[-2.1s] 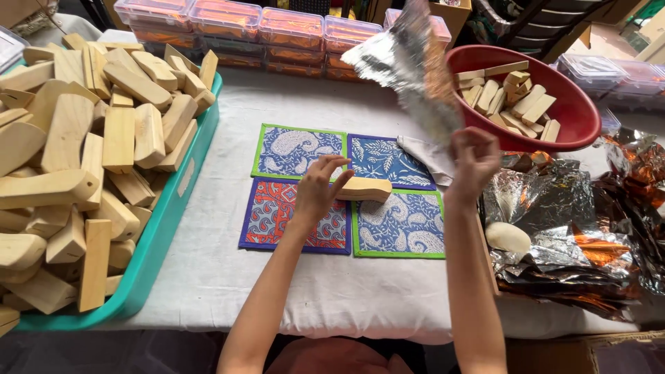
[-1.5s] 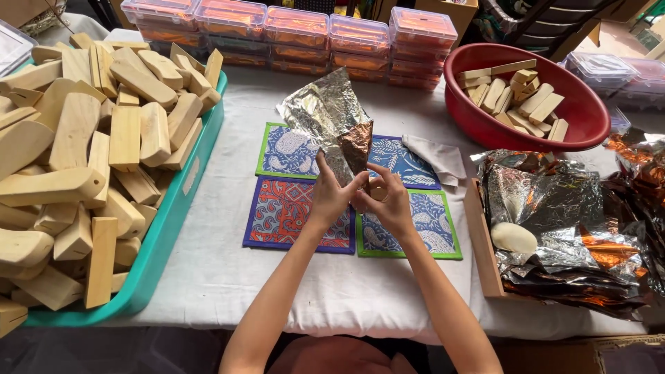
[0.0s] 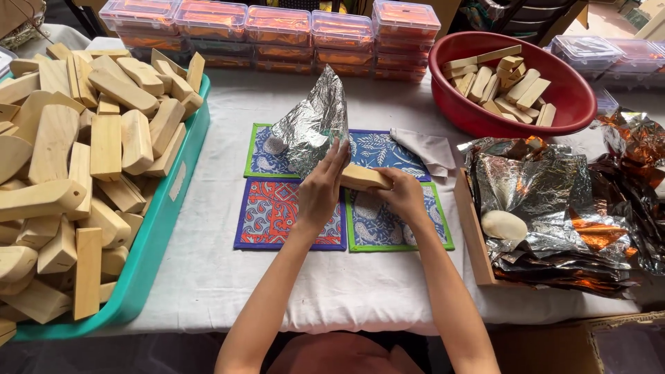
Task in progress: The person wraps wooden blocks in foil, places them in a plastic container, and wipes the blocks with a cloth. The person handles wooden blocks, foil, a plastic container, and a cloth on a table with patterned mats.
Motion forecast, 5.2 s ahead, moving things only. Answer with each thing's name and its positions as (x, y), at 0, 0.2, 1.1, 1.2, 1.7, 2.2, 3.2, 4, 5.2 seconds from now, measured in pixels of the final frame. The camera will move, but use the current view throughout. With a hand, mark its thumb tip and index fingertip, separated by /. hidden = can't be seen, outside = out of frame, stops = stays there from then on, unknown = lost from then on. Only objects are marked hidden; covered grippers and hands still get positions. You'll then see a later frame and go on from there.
silver and copper foil sheet: (315, 125) (325, 143) (351, 156) (348, 159) (346, 162) (347, 157) (346, 160) (356, 171) (355, 172)
light wooden block: (366, 179) (400, 156) (369, 190) (366, 191) (362, 191) (368, 193) (370, 189) hidden hidden
left hand: (340, 168)/(346, 146) (360, 193)/(370, 169) (354, 203)/(357, 177) (355, 206)/(353, 180) (357, 206)/(354, 173) (370, 220)/(362, 185) (362, 209)/(360, 184) (354, 191)/(347, 187) (365, 205)/(361, 189)
right hand: (370, 191)/(375, 168) (393, 170)/(408, 152) (374, 191)/(376, 179) (373, 193)/(377, 178) (377, 206)/(373, 177) (378, 206)/(373, 176) (373, 203)/(370, 178) (375, 191)/(380, 193) (375, 192)/(372, 183)

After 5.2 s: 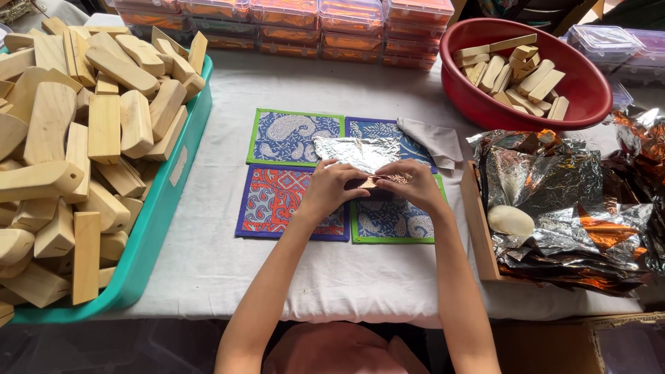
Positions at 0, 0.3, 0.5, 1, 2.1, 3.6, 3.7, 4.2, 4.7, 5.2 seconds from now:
silver and copper foil sheet: (359, 161) (360, 163) (361, 166) (362, 168) (360, 165) (373, 181) (369, 181) (375, 181) (380, 182) (374, 180)
left hand: (368, 195)/(365, 178) (364, 197)/(363, 175) (357, 197)/(361, 169) (352, 197)/(352, 168) (328, 158)/(312, 137) (361, 181)/(358, 176) (361, 179)/(358, 177) (365, 193)/(364, 175) (364, 189)/(361, 177) (363, 186)/(360, 175)
right hand: (379, 181)/(377, 172) (375, 191)/(374, 174) (376, 202)/(372, 170) (376, 202)/(382, 173) (386, 171)/(411, 136) (380, 188)/(376, 169) (381, 186)/(378, 174) (380, 179)/(379, 171) (404, 158)/(410, 153) (381, 177)/(382, 163)

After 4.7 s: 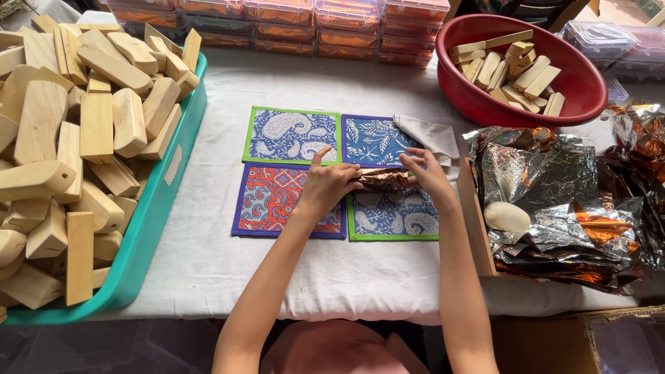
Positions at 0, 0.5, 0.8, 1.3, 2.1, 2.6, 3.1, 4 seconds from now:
silver and copper foil sheet: (378, 180) (372, 178) (369, 168) (369, 183) (327, 144) (318, 144) (317, 134) (293, 122)
left hand: (362, 187)/(360, 175) (362, 184)/(358, 173) (356, 169)/(351, 163) (362, 178)/(358, 174) (315, 150)/(318, 153) (307, 149)/(310, 155) (308, 140)/(308, 141) (285, 117)/(277, 124)
right hand: (402, 156)/(408, 150) (379, 175)/(380, 161) (414, 144)/(414, 147) (400, 152)/(401, 157) (337, 188)/(349, 174) (336, 187)/(345, 176) (351, 175)/(358, 178) (352, 170)/(357, 174)

